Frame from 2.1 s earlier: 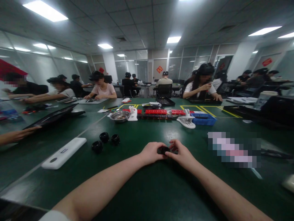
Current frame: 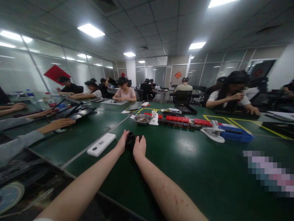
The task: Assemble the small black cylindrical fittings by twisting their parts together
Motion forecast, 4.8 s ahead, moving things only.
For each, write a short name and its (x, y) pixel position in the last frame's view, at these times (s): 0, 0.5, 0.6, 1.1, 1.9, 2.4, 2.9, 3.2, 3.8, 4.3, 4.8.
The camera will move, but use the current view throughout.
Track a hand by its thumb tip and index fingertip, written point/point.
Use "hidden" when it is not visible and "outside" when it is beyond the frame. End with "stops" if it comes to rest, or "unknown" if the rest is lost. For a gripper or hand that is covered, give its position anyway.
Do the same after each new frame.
black cylindrical fitting: (131, 145) (151, 144) (158, 144) (180, 145) (183, 145) stops
black cylindrical fitting: (130, 136) (148, 136) (155, 136) (174, 137) (172, 137) (162, 134) (164, 158) (184, 167) (184, 163) (183, 165) (180, 161)
black cylindrical fitting: (127, 143) (147, 142) (155, 143) (176, 143) stops
black cylindrical fitting: (133, 138) (152, 137) (160, 138) (180, 139) (182, 139) stops
left hand: (124, 130)/(131, 131) (146, 130)/(148, 131) (153, 130)/(155, 131) (172, 130)/(174, 132) (172, 142)/(173, 132) (166, 138)/(163, 130) (170, 164)/(167, 154) (191, 180)/(188, 168) (186, 161)/(185, 161) (187, 165)/(185, 163) (184, 159)/(182, 158)
right hand: (138, 136)/(142, 135) (154, 134)/(154, 132) (161, 133)/(161, 132) (181, 135)/(181, 134) (189, 134)/(186, 134) (188, 134)/(186, 135) (203, 151)/(196, 148) (185, 165)/(186, 151) (188, 170)/(187, 151) (188, 174)/(184, 155) (188, 168)/(184, 155)

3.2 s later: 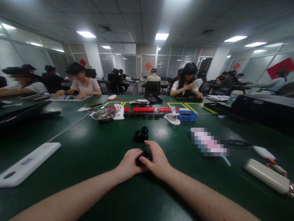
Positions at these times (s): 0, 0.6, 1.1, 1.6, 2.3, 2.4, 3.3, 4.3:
black cylindrical fitting: (144, 158) (141, 154) (140, 156) (138, 153) stops
left hand: (149, 169)/(147, 157) (140, 153)/(143, 151) (141, 157)/(144, 153) (139, 151)/(141, 149) stops
right hand: (141, 157)/(143, 142) (143, 161)/(143, 142) (143, 165)/(138, 148) (144, 159)/(140, 147) (145, 155)/(144, 147) stops

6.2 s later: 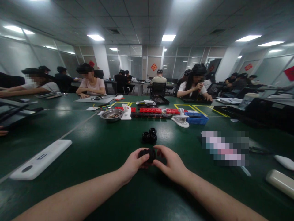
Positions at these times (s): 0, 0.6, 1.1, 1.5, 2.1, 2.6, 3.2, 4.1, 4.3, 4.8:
right hand: (154, 161)/(153, 149) (155, 158)/(156, 154) (153, 165)/(154, 153) (154, 159)/(155, 153) (153, 161)/(154, 152) (153, 161)/(153, 151) (154, 160)/(153, 154) (153, 166)/(152, 153) (152, 162)/(154, 155) (151, 167)/(152, 152)

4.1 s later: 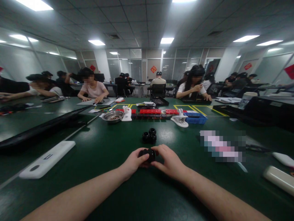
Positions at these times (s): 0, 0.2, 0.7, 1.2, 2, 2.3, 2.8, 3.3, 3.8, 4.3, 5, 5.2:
right hand: (153, 164)/(151, 152) (152, 160)/(153, 153) (151, 165)/(152, 150) (152, 163)/(151, 150) (152, 156)/(153, 155) (151, 162)/(150, 149) (152, 160)/(152, 152) (151, 159)/(153, 156) (152, 158)/(155, 159) (152, 158)/(154, 161) (152, 163)/(152, 154) (152, 164)/(151, 150)

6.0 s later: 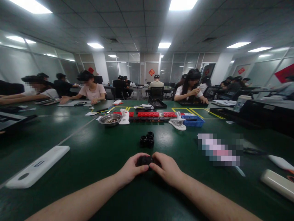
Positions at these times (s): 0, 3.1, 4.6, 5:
left hand: (149, 166)/(149, 156) (146, 163)/(145, 152) (151, 173)/(150, 159) (150, 168)/(149, 157)
right hand: (150, 164)/(152, 163) (160, 148)/(157, 153) (154, 160)/(156, 174) (152, 165)/(153, 164)

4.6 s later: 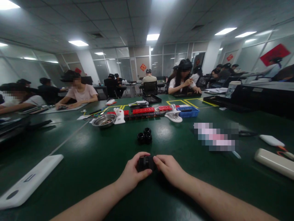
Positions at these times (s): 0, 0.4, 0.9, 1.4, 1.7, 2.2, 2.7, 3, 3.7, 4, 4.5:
left hand: (151, 169)/(149, 155) (149, 165)/(148, 154) (149, 163)/(147, 153) (148, 162)/(147, 153) (149, 166)/(148, 154) (148, 165)/(147, 153) (149, 169)/(149, 155) (148, 166)/(148, 154) (149, 168)/(148, 154) (149, 170)/(149, 155) (149, 166)/(148, 152)
right hand: (152, 156)/(157, 169) (152, 161)/(152, 160) (151, 166)/(151, 153) (151, 162)/(154, 164) (152, 159)/(154, 163) (151, 160)/(154, 165) (152, 158)/(153, 163) (150, 172)/(150, 156) (149, 173)/(151, 155) (152, 158)/(157, 168) (152, 158)/(154, 164)

